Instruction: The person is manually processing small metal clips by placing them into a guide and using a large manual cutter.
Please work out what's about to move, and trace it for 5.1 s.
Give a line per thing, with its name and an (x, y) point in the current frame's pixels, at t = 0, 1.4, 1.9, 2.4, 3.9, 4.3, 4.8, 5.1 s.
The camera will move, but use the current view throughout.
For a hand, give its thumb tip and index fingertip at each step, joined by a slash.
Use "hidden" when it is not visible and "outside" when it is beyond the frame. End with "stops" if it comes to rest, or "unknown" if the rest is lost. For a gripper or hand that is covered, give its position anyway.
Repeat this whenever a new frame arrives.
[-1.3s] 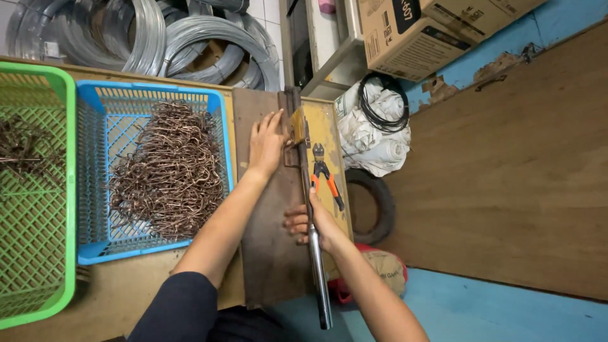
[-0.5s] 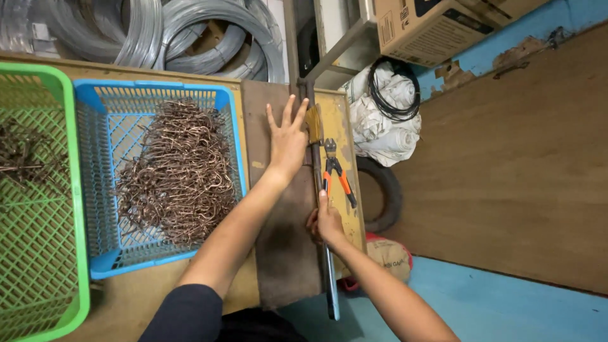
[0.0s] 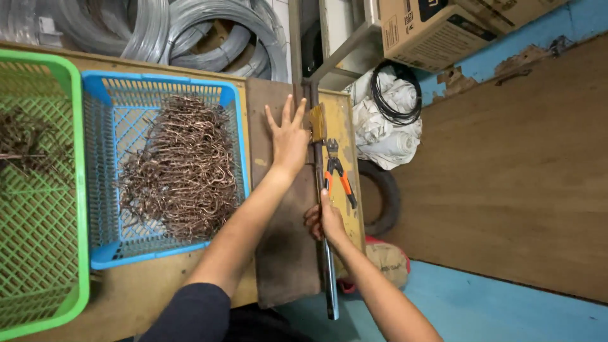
small copper wire clip: hidden (181, 137) (175, 110) hidden hidden hidden hidden hidden
small copper wire clip: hidden hidden hidden hidden outside outside (62, 152) (132, 151)
left hand: (308, 139)/(308, 137) (174, 140)/(175, 137) (171, 109)/(170, 105) (164, 119)/(168, 114) (5, 192)/outside outside (35, 165)/(36, 150) (115, 159)/(116, 150)
right hand: (324, 189)/(305, 215) (308, 187)/(316, 180) (208, 140)/(195, 114) (191, 119)/(182, 108) outside outside (80, 140)/(94, 151) (138, 149)/(147, 117)

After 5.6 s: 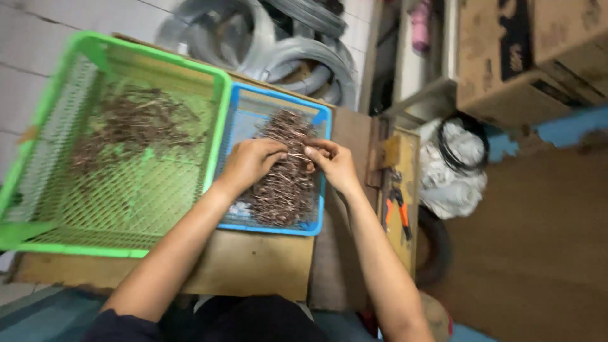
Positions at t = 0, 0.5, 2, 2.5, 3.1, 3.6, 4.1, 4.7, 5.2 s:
long metal cutter lever: (383, 226) (383, 243) (402, 247) (392, 242) (390, 247) (387, 239) (386, 240) (427, 236) (383, 248)
small copper wire clip: (296, 152) (364, 158) (375, 164) (382, 161) (380, 160) hidden hidden (384, 176) (345, 179)
left hand: (283, 155)/(289, 152) (351, 157)/(354, 155) (374, 165)/(374, 162) (385, 156)/(383, 142) (376, 159)/(380, 138) (381, 162)/(382, 158) (382, 160)/(382, 161) (382, 176)/(383, 175) (337, 180)/(338, 177)
right hand: (306, 151)/(307, 141) (386, 218)/(376, 230) (398, 222)/(391, 238) (400, 224)/(373, 242) (396, 214)/(373, 246) (392, 211)/(366, 241) (393, 211)/(375, 230) (446, 203)/(410, 223) (382, 222)/(381, 235)

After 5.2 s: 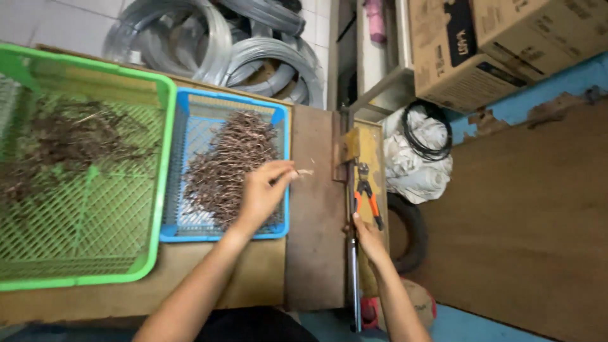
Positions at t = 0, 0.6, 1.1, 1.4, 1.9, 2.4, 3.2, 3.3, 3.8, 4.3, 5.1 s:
small copper wire clip: hidden hidden hidden hidden hidden hidden (99, 139) (94, 130) (235, 144) (290, 152) (326, 148)
left hand: (296, 174)/(297, 171) (239, 137)/(238, 133) (171, 153)/(174, 148) (111, 184)/(114, 173) (113, 178)/(113, 171) (84, 184)/(103, 171) (46, 154)/(54, 141) (70, 148)/(49, 124) (218, 149)/(223, 141) (276, 151)/(281, 149) (317, 151)/(319, 149)
right hand: (350, 212)/(352, 225) (260, 165)/(252, 139) (198, 142)/(196, 137) (108, 164)/(123, 158) (103, 159)/(116, 157) (111, 170)/(114, 154) (106, 136)/(111, 132) (117, 139)/(119, 134) (254, 143)/(250, 139) (303, 154)/(304, 153) (357, 219)/(353, 227)

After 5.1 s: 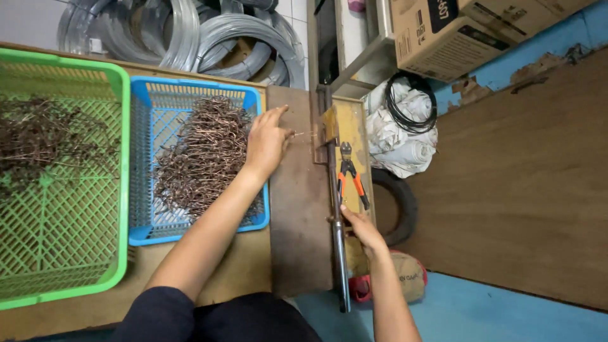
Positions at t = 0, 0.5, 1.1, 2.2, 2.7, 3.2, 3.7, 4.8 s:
long metal cutter lever: (337, 221) (360, 214) (356, 211) (349, 218) (345, 224) (344, 224) (342, 222) (363, 210)
small copper wire clip: (301, 134) (308, 140) (313, 140) (320, 140) (326, 139) (324, 140) hidden (322, 147)
left hand: (292, 138)/(293, 135) (296, 141)/(290, 127) (310, 141)/(308, 138) (319, 141)/(319, 140) (323, 133)/(323, 114) (322, 139)/(317, 116) (327, 137)/(327, 132) (324, 149)/(324, 145)
right hand: (339, 205)/(337, 213) (367, 192)/(357, 214) (362, 191)/(353, 210) (349, 197)/(346, 216) (348, 183)/(318, 205) (342, 181)/(330, 217) (339, 183)/(326, 212) (375, 175)/(357, 200)

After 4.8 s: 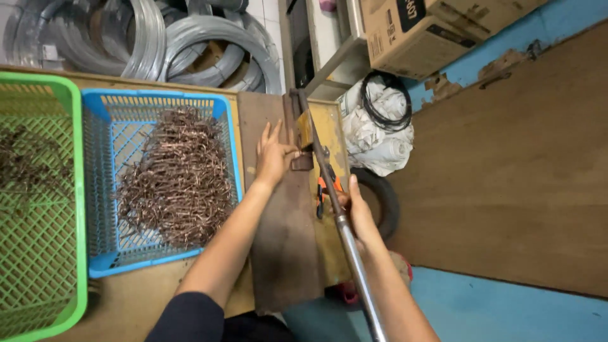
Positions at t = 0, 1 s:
long metal cutter lever: (341, 218) (311, 231)
left hand: (299, 155)/(300, 151) (161, 154)/(157, 152)
right hand: (352, 180)/(335, 206) (219, 172)/(223, 155)

